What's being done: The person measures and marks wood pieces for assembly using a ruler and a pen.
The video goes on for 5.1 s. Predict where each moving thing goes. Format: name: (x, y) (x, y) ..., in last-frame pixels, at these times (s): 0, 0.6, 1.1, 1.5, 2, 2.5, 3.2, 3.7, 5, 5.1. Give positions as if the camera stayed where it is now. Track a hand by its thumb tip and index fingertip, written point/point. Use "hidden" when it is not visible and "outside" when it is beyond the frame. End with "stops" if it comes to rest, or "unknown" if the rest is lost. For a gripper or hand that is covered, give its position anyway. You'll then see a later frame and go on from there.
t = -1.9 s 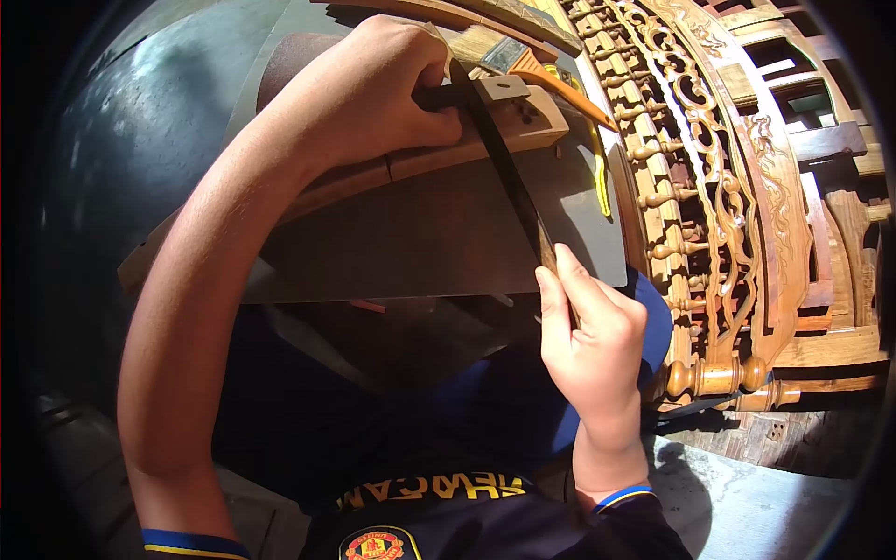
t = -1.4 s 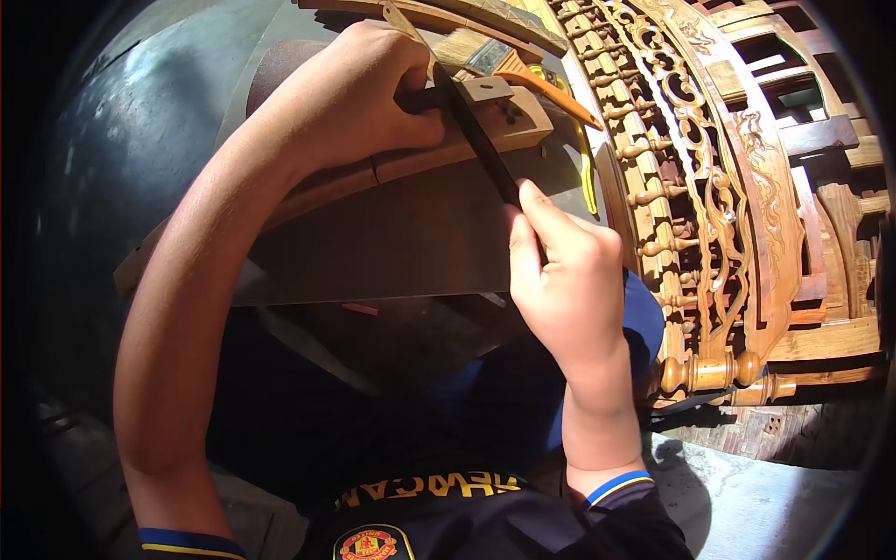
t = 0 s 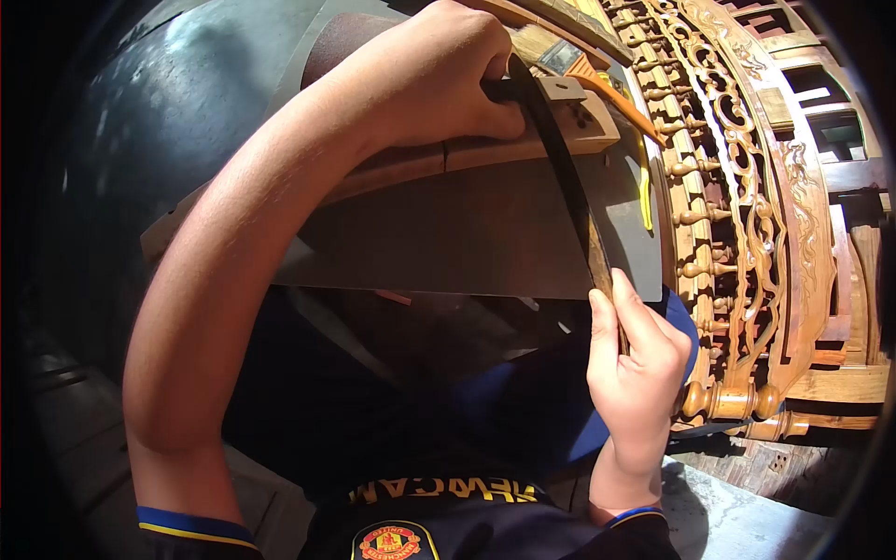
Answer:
long flat metal file: (567, 175) (541, 113) (567, 162) (560, 156) (538, 106) (559, 152) (546, 123) (564, 179) (549, 126) (561, 163)
right hand: (596, 297)/(608, 266) (586, 228)/(590, 199) (598, 297)/(609, 271) (598, 289)/(608, 260) (581, 219)/(586, 190) (590, 260)/(600, 231) (581, 239)/(591, 205) (596, 303)/(607, 272) (585, 245)/(594, 211) (590, 274)/(602, 240)

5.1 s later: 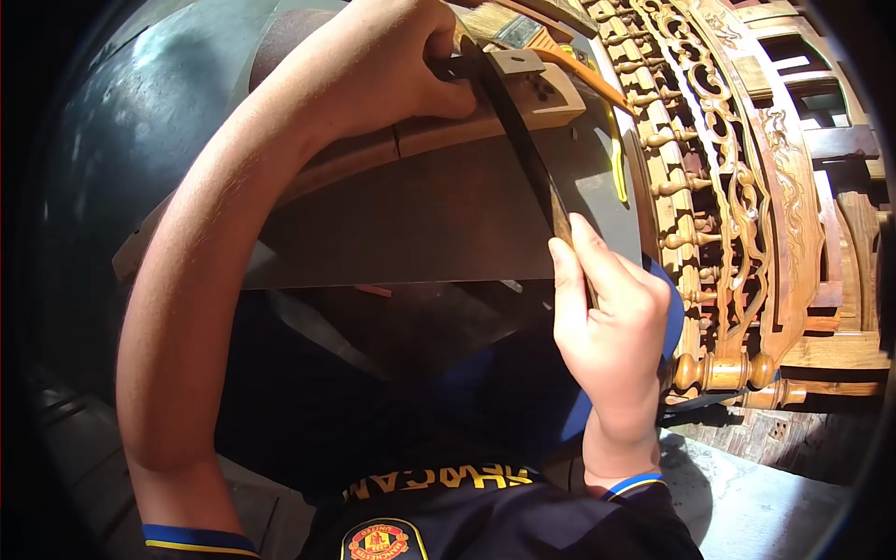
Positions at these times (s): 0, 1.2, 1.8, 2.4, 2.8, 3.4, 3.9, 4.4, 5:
long flat metal file: (519, 137) (533, 139) (503, 99) (528, 133) (524, 133) (498, 89) (504, 111) (513, 123) (486, 67)
left hand: (448, 89)/(414, 56) (453, 101)/(414, 67) (457, 103)/(414, 71) (457, 105)/(422, 71) (453, 107)/(421, 72) (450, 101)/(412, 70) (455, 106)/(420, 70) (453, 105)/(416, 72) (461, 105)/(422, 68)
right hand: (559, 251)/(569, 214) (571, 266)/(578, 237) (550, 204)/(555, 174) (576, 268)/(582, 237) (581, 273)/(586, 240) (565, 206)/(568, 176) (555, 242)/(563, 210) (561, 255)/(567, 223) (539, 187)/(544, 156)

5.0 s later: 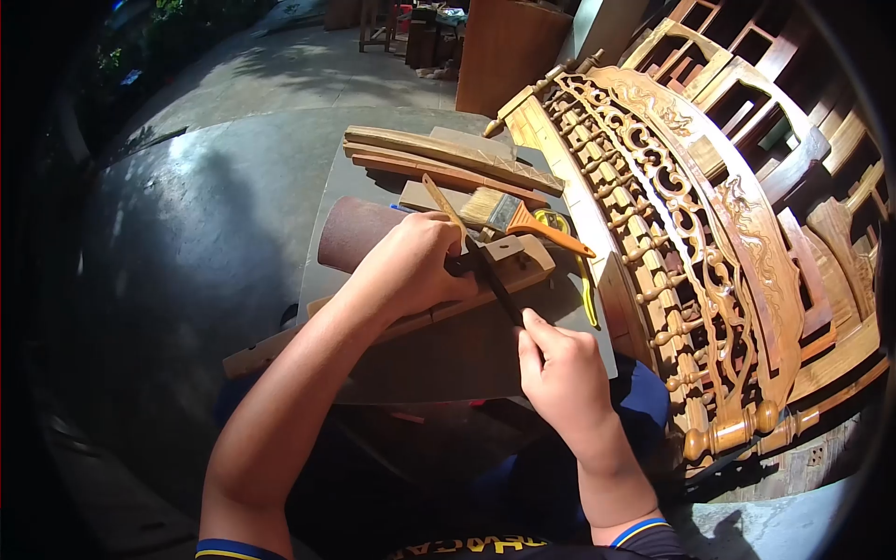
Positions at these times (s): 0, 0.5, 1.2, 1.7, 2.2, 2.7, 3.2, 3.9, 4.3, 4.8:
long flat metal file: (480, 260) (495, 287) (495, 282) (504, 298) (483, 264) (492, 281) (497, 291) (509, 302) (508, 290) (488, 257)
right hand: (518, 334)/(521, 313) (531, 375)/(536, 353) (539, 362)/(540, 342) (544, 376)/(547, 355) (521, 336)/(523, 315) (532, 361)/(534, 338) (535, 363)/(535, 345) (537, 364)/(541, 344) (536, 348)/(538, 329) (526, 329)/(528, 308)

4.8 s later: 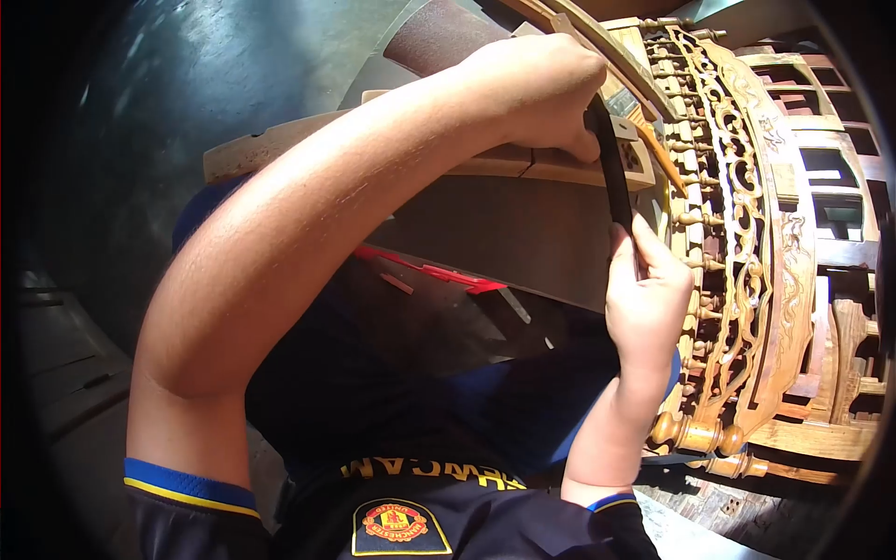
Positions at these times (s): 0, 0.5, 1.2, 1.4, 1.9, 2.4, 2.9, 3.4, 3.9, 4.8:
long flat metal file: (606, 137) (611, 172) (610, 154) (613, 165) (604, 130) (609, 150) (613, 175) (608, 137) (607, 126) (617, 172)
left hand: (580, 143)/(559, 108) (579, 157)/(559, 114) (577, 149)/(558, 113) (575, 149)/(558, 115) (579, 151)/(561, 114) (573, 157)/(554, 117) (583, 154)/(558, 113) (585, 163)/(562, 121) (595, 164)/(563, 122) (578, 170)/(565, 125)
right hand: (618, 236)/(624, 214) (618, 280)/(628, 258) (621, 258)/(632, 237) (627, 272)/(637, 249) (629, 244)/(635, 227) (615, 266)/(624, 245) (619, 287)/(629, 266) (625, 248)/(632, 230) (622, 240)/(629, 219) (622, 272)/(629, 254)

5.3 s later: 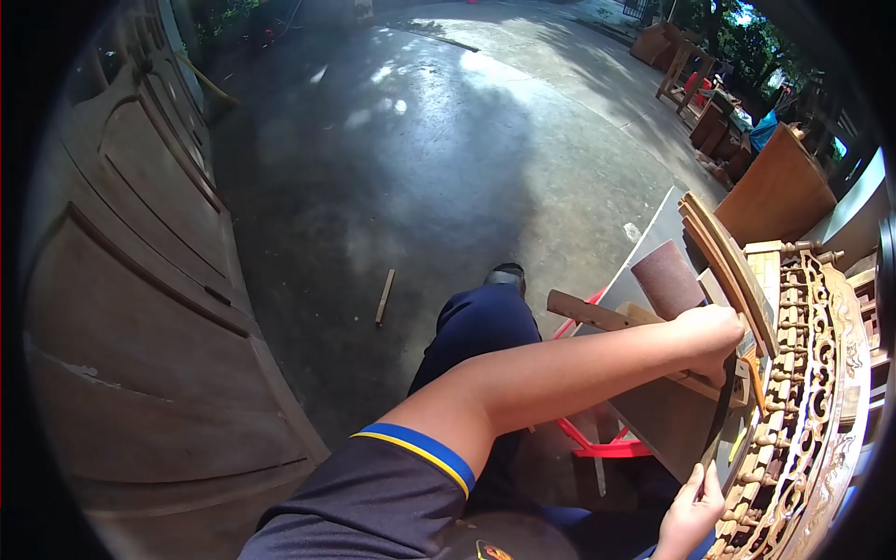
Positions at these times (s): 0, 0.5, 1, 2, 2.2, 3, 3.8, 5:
long flat metal file: (724, 399) (728, 396) (733, 387) (730, 398) (727, 404) (724, 412) (746, 409) (737, 388)
right hand: (702, 465)/(706, 457) (708, 467)/(715, 458) (716, 452)/(722, 443) (711, 461)/(717, 453) (705, 470)/(714, 460) (700, 479)/(710, 469) (705, 493)/(740, 449) (705, 479)/(730, 430)

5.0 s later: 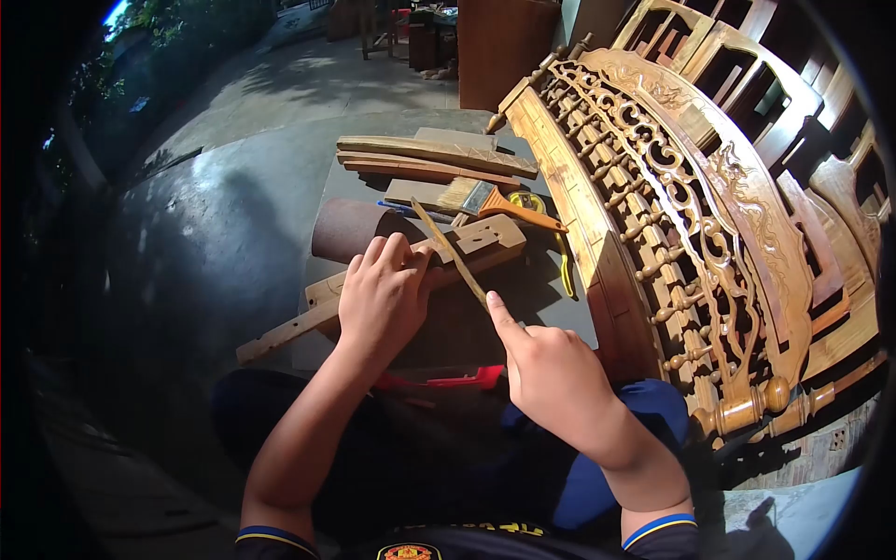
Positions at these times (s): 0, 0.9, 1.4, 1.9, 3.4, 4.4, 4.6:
long flat metal file: (454, 256) (456, 268) (454, 258) (458, 262) (481, 277) (469, 265) (450, 241)
left hand: (429, 274)/(428, 253) (425, 269)/(433, 246) (427, 260)/(425, 245) (430, 256)/(426, 240) (436, 255)/(426, 237) stops
right hand: (516, 353)/(492, 293) (509, 343)/(484, 296) (508, 332)/(488, 286) (511, 335)/(487, 290) (544, 329)/(512, 295) (528, 333)/(505, 294) (498, 307)/(486, 272)

